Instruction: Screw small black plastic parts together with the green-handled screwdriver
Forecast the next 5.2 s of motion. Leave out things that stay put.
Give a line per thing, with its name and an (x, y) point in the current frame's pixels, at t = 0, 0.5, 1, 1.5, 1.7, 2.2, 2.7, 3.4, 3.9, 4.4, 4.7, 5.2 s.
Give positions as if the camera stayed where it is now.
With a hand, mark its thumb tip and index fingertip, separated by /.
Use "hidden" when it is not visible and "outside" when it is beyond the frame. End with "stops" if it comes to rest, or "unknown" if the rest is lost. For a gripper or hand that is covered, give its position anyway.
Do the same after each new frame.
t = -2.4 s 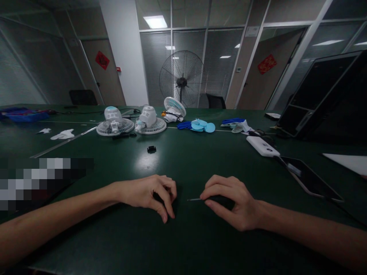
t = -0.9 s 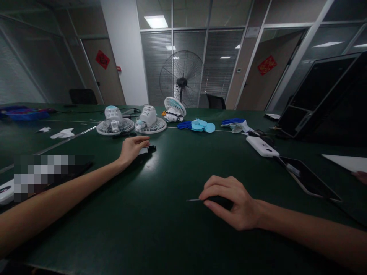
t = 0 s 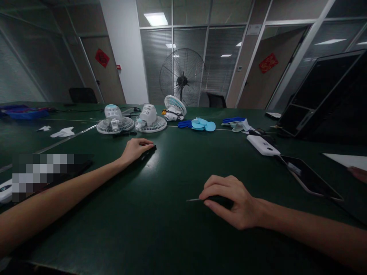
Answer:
small black plastic part: (153, 147) (153, 147) (165, 160) (181, 196) (181, 197) (183, 197) (180, 185) (150, 147) stops
left hand: (154, 146)/(153, 145) (154, 147)/(154, 145) (167, 161)/(169, 159) (185, 206)/(188, 198) (186, 206)/(187, 200) (186, 204)/(187, 198) (176, 190)/(184, 185) (147, 154)/(146, 146) (142, 153)/(143, 152) (147, 143)/(146, 143) (152, 144)/(151, 142) (153, 145)/(153, 143)
right hand: (209, 203)/(203, 201) (209, 203)/(203, 201) (207, 199)/(202, 197) (209, 200)/(204, 201) (209, 200)/(203, 202) (206, 195)/(201, 194) (207, 196)/(201, 195) (207, 198)/(201, 197) stops

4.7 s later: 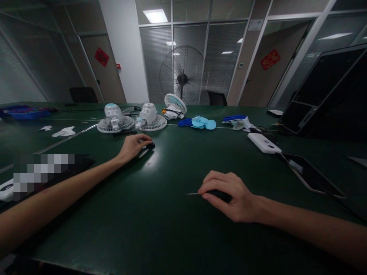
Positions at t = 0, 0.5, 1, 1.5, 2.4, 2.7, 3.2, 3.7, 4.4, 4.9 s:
small dark-handled screwdriver: (209, 193) (209, 193) (208, 193) (208, 187) (207, 192) (207, 190) (201, 192) (208, 193) (207, 194) (202, 193)
small black plastic part: (151, 145) (152, 145) (152, 146) (157, 151) (180, 192) stops
left hand: (152, 142)/(151, 140) (153, 143)/(153, 142) (153, 144)/(153, 141) (161, 152)/(159, 151) (186, 205)/(186, 196) (187, 206)/(185, 195) stops
right hand: (206, 196)/(200, 194) (206, 196)/(200, 196) (206, 196)/(200, 195) (205, 191)/(199, 189) (203, 196)/(198, 196) (203, 193)/(198, 192) (199, 194)/(192, 192) (204, 196)/(200, 196) (204, 197)/(199, 197) (199, 197)/(193, 194)

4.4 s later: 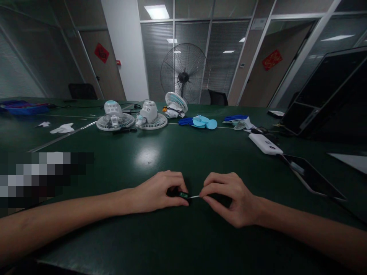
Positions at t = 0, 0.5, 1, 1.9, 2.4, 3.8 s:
small dark-handled screwdriver: (210, 196) (205, 194) (205, 185) (213, 183) (212, 184) (211, 186)
small black plastic part: (182, 194) (182, 194) (183, 195) (166, 157) (150, 144) (150, 147)
left hand: (189, 207)/(186, 198) (189, 208)/(184, 198) (189, 206)/(190, 189) (168, 161)/(172, 156) (151, 141)/(153, 144) (152, 143)/(156, 141)
right hand: (207, 199)/(202, 199) (202, 198)/(196, 195) (203, 187)/(196, 184) (209, 186)/(203, 184) (208, 186)/(202, 184) (207, 189)/(201, 187)

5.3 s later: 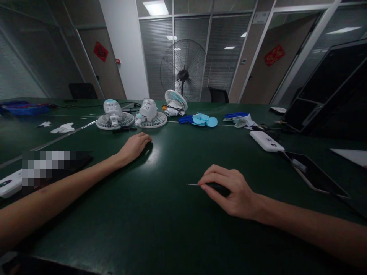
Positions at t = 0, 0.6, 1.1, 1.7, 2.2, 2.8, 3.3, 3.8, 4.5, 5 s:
small dark-handled screwdriver: (209, 186) (208, 186) (208, 186) (207, 186) (207, 186) (208, 186) (208, 187) (209, 192) (209, 192) (204, 192)
small black plastic part: (149, 145) (148, 144) (148, 143) (149, 143) (149, 144) (153, 144) (154, 145) (184, 189) (184, 193) (186, 196)
left hand: (150, 141)/(152, 142) (149, 137)/(153, 137) (148, 138)/(148, 135) (150, 141)/(150, 140) (149, 141)/(150, 140) (147, 147)/(157, 140) (156, 146)/(160, 144) (182, 193)/(190, 187) (184, 201)/(186, 194) (184, 202)/(185, 196)
right hand: (204, 189)/(199, 186) (204, 188)/(198, 187) (204, 189)/(198, 187) (204, 190)/(198, 188) (204, 189)/(198, 187) (204, 190)/(198, 188) (204, 190)/(199, 188) (207, 194)/(202, 195) (206, 195)/(203, 196) (202, 194)/(195, 193)

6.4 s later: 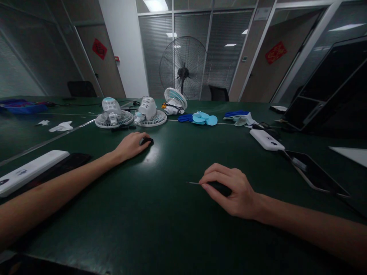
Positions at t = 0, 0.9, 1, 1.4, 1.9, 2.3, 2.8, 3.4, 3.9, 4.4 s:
left hand: (151, 143)/(151, 140) (136, 136)/(136, 137) (135, 135)/(138, 134) (138, 138)/(143, 136) (139, 136)/(139, 137) (139, 136)/(139, 136) (141, 137)/(141, 139) (140, 133)/(142, 133) stops

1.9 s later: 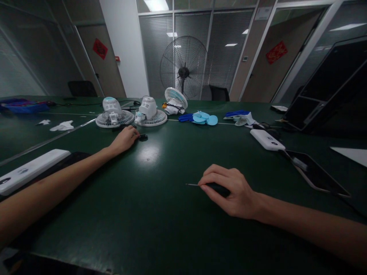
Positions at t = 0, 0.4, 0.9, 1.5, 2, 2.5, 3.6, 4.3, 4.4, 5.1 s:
small black plastic part: (143, 137) (143, 137) (145, 138) (145, 138) (145, 138) (145, 138) (146, 138) (147, 138) (150, 140) (182, 182)
left hand: (139, 136)/(139, 137) (139, 135)/(139, 136) (141, 137)/(141, 138) (140, 133)/(142, 133) (140, 134)/(142, 133) (138, 134)/(142, 131) (148, 137)/(148, 135) (149, 138)/(148, 136) (153, 141)/(153, 138) (183, 189)/(185, 178)

